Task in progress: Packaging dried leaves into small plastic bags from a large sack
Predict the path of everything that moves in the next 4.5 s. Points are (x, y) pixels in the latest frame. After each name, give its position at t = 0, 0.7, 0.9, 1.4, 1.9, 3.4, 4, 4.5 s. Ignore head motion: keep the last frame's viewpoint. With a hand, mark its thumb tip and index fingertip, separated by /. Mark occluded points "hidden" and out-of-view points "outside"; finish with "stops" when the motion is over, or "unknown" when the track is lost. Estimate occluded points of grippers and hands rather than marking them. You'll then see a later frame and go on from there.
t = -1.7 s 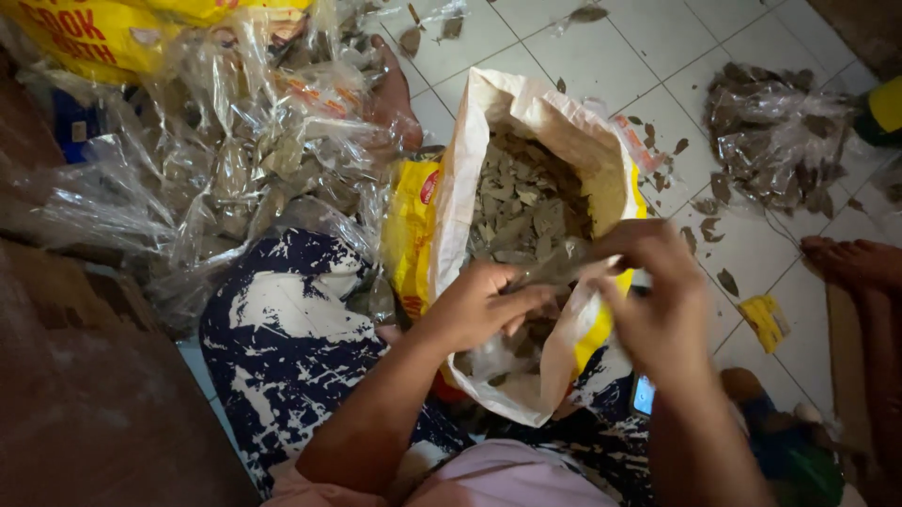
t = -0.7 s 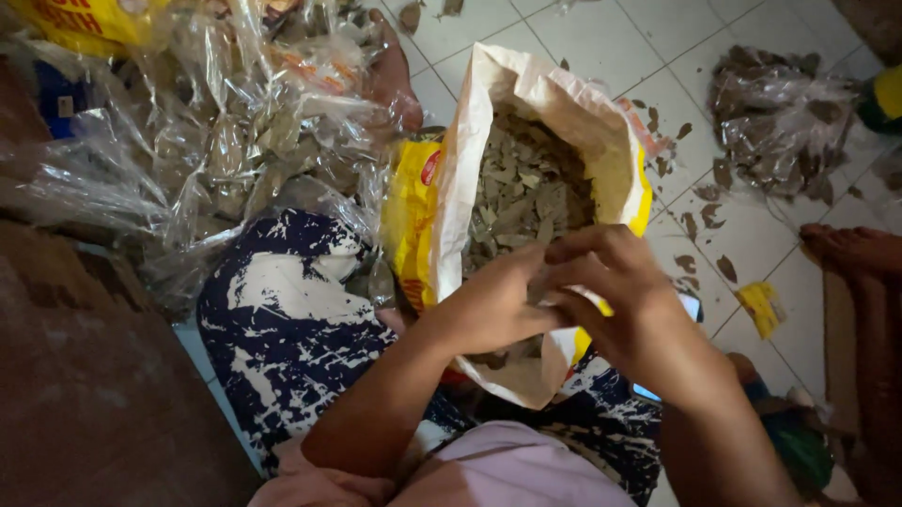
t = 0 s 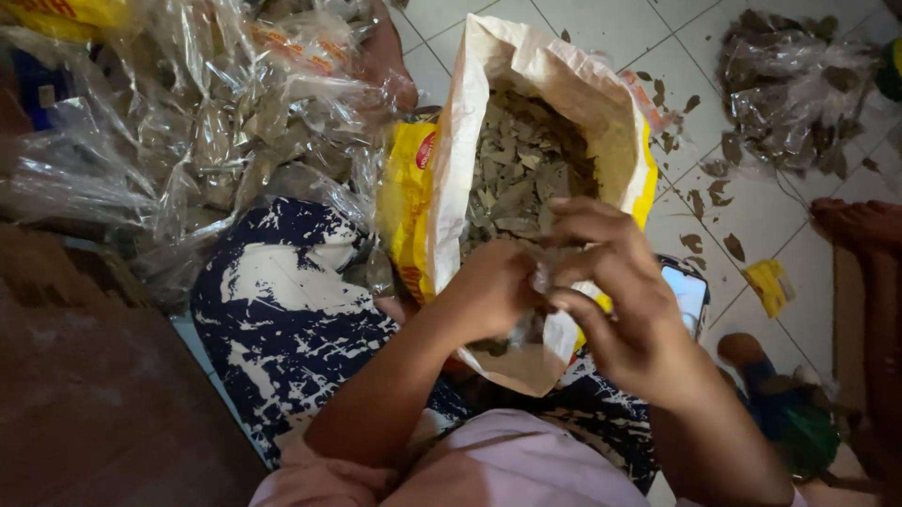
small clear plastic bag: (533, 299) (525, 300) (533, 284) (540, 294) (491, 288) (473, 251) (524, 262) (548, 255)
left hand: (558, 291)/(549, 290) (545, 303)/(538, 321) (540, 307)/(534, 310) (535, 301)/(534, 308) (486, 210)/(518, 134) (494, 204)/(528, 277) (531, 218)/(551, 212) (544, 279)/(547, 264)
right hand: (555, 300)/(546, 279) (536, 292)/(532, 277) (523, 338)/(522, 256) (519, 300)/(517, 291) (544, 271)/(531, 249) (519, 284)/(515, 297) (551, 218)/(538, 233) (568, 230)/(556, 228)

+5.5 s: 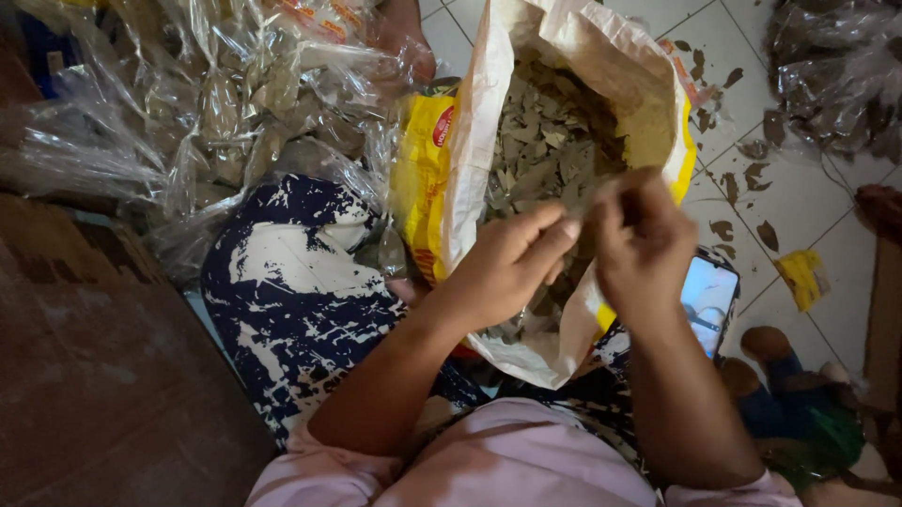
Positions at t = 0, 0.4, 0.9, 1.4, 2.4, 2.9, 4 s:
small clear plastic bag: hidden hidden (551, 267) (564, 246) (558, 286) (602, 279) (570, 269)
left hand: (570, 229)/(582, 247) (486, 189)/(482, 197) (542, 241)/(553, 201) (575, 264)/(595, 259) (556, 297)/(565, 294) (594, 285)/(596, 280) (575, 295)/(573, 303)
right hand: (607, 184)/(614, 191) (555, 247)/(548, 237) (562, 255)/(562, 233) (652, 205)/(554, 240) (602, 237)/(601, 225) (594, 266)/(613, 267) (576, 270)/(570, 239)

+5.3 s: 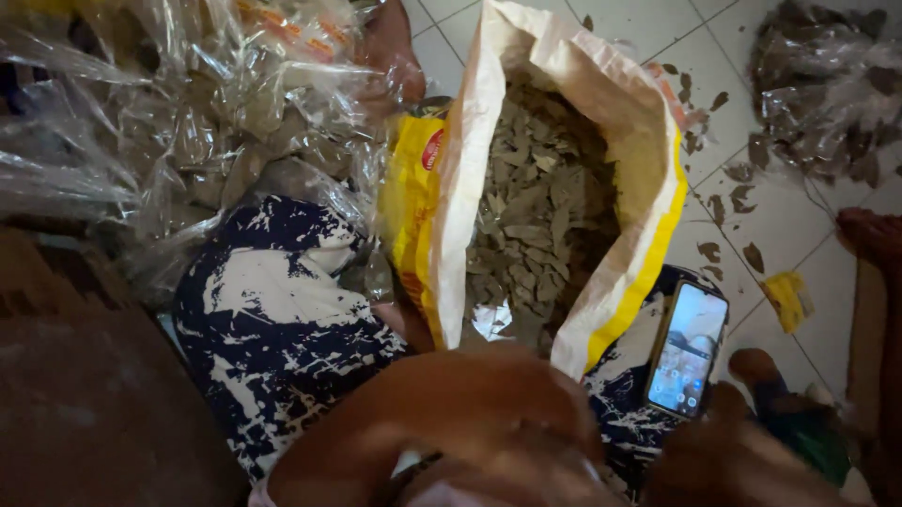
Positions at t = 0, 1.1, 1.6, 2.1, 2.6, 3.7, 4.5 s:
small clear plastic bag: hidden (485, 277) (490, 258) (499, 220) (517, 232) (481, 219) (519, 237)
small bunch of dried leaves: hidden hidden hidden (560, 208) (605, 224) (499, 197) (543, 229)
left hand: (560, 478)/(590, 455) (509, 287)/(518, 277) (512, 281)/(517, 267) (530, 242)/(522, 191) (543, 253)/(541, 231) (508, 249)/(510, 232) (550, 260)/(543, 224)
right hand: (758, 436)/(746, 450) (571, 139)/(578, 89) (519, 210)/(508, 190) (569, 229)/(576, 202) (636, 246)/(651, 227) (501, 234)/(520, 225) (557, 256)/(563, 266)

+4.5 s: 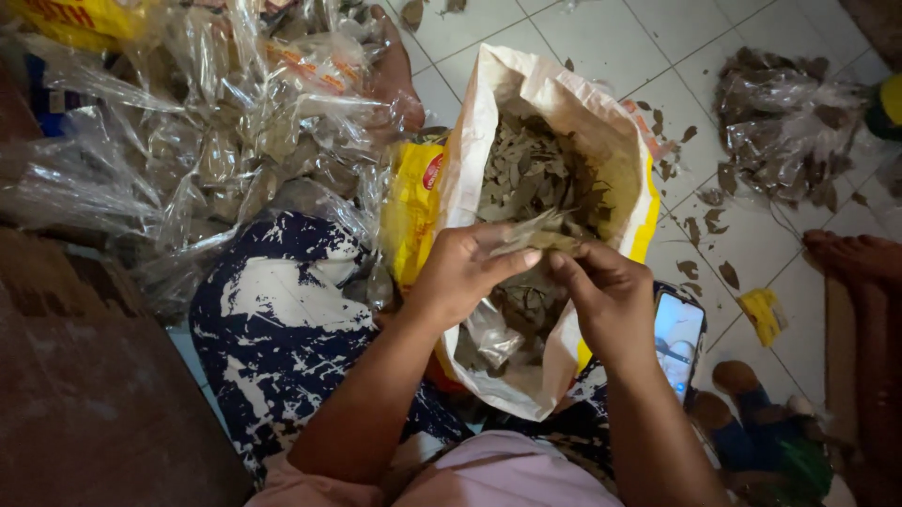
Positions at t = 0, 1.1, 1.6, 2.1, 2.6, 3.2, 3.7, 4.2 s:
small clear plastic bag: (514, 239) (501, 249) (516, 240) (513, 238) (517, 250) (539, 296) stops
small bunch of dried leaves: (536, 232) (536, 242) (536, 258) (548, 252) (544, 256) (598, 286) (605, 296) (571, 289)
left hand: (542, 257)/(535, 228) (519, 249)/(510, 248) (534, 243)/(526, 248) (536, 249)/(530, 244) (538, 273)/(538, 254) (554, 331)/(562, 316) (549, 341)/(556, 332) (545, 345)/(556, 330)
right hand: (548, 257)/(553, 266) (580, 211)/(576, 198) (559, 251)/(555, 241) (610, 229)/(598, 213) (568, 271)/(570, 255) (673, 293)/(688, 288) (656, 299)/(662, 274) (626, 294)/(629, 282)

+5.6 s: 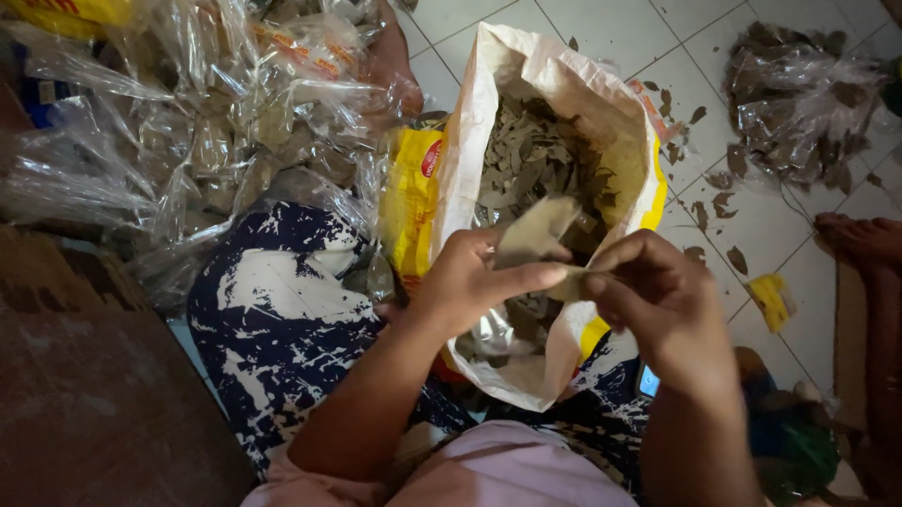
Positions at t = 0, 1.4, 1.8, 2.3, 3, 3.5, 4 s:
small clear plastic bag: (530, 237) (547, 324) (548, 340) (537, 326) (481, 205) (514, 219) (548, 261)
small bunch of dried leaves: (538, 232) (557, 322) (542, 336) (528, 325) (476, 211) (508, 226) (536, 265)
dried leaf: hidden hidden hidden hidden hidden (553, 231) (638, 250)
left hand: (548, 268)/(556, 254) (555, 350)/(561, 329) (539, 366)/(525, 352) (532, 357)/(522, 354) (509, 221)/(497, 258) (541, 243)/(527, 255) (561, 296)/(554, 281)
right hand: (590, 283)/(598, 280) (600, 338)/(600, 307) (568, 346)/(580, 332) (556, 335)/(545, 310) (507, 204)/(508, 201) (560, 238)/(589, 183) (684, 234)/(691, 233)

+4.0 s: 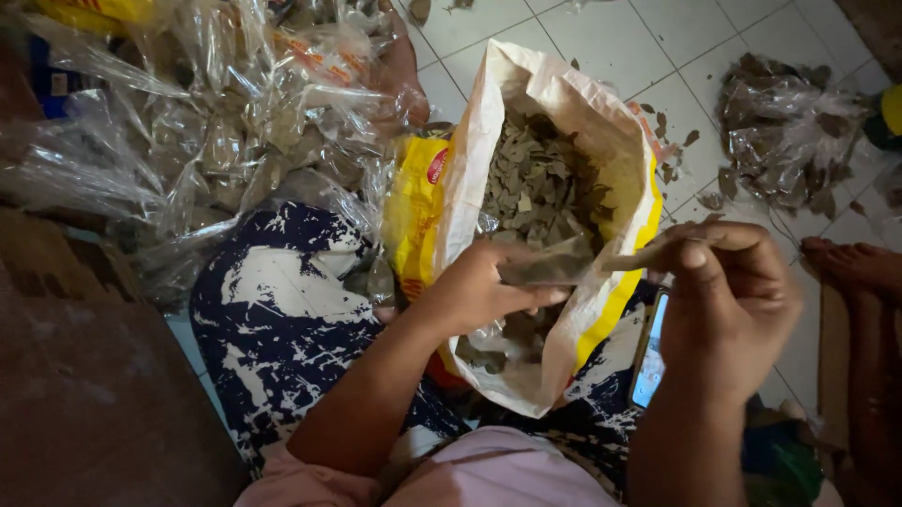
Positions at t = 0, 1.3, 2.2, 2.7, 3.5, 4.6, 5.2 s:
small clear plastic bag: (550, 268) (546, 303) (542, 308) (514, 274) (563, 303) (564, 292) (568, 299)
dried leaf: (637, 258) (553, 289) hidden hidden hidden hidden hidden
left hand: (561, 301)/(555, 288) (567, 317)/(568, 319) (558, 314)/(543, 318) (530, 225)/(571, 194) (563, 274)/(552, 288) (534, 294)/(534, 296) (557, 308)/(539, 315)
right hand: (681, 244)/(687, 244) (566, 298)/(559, 289) (560, 294)/(549, 285) (526, 311)/(527, 272) (551, 305)/(552, 301) (587, 308)/(578, 310) (572, 308)/(566, 320)

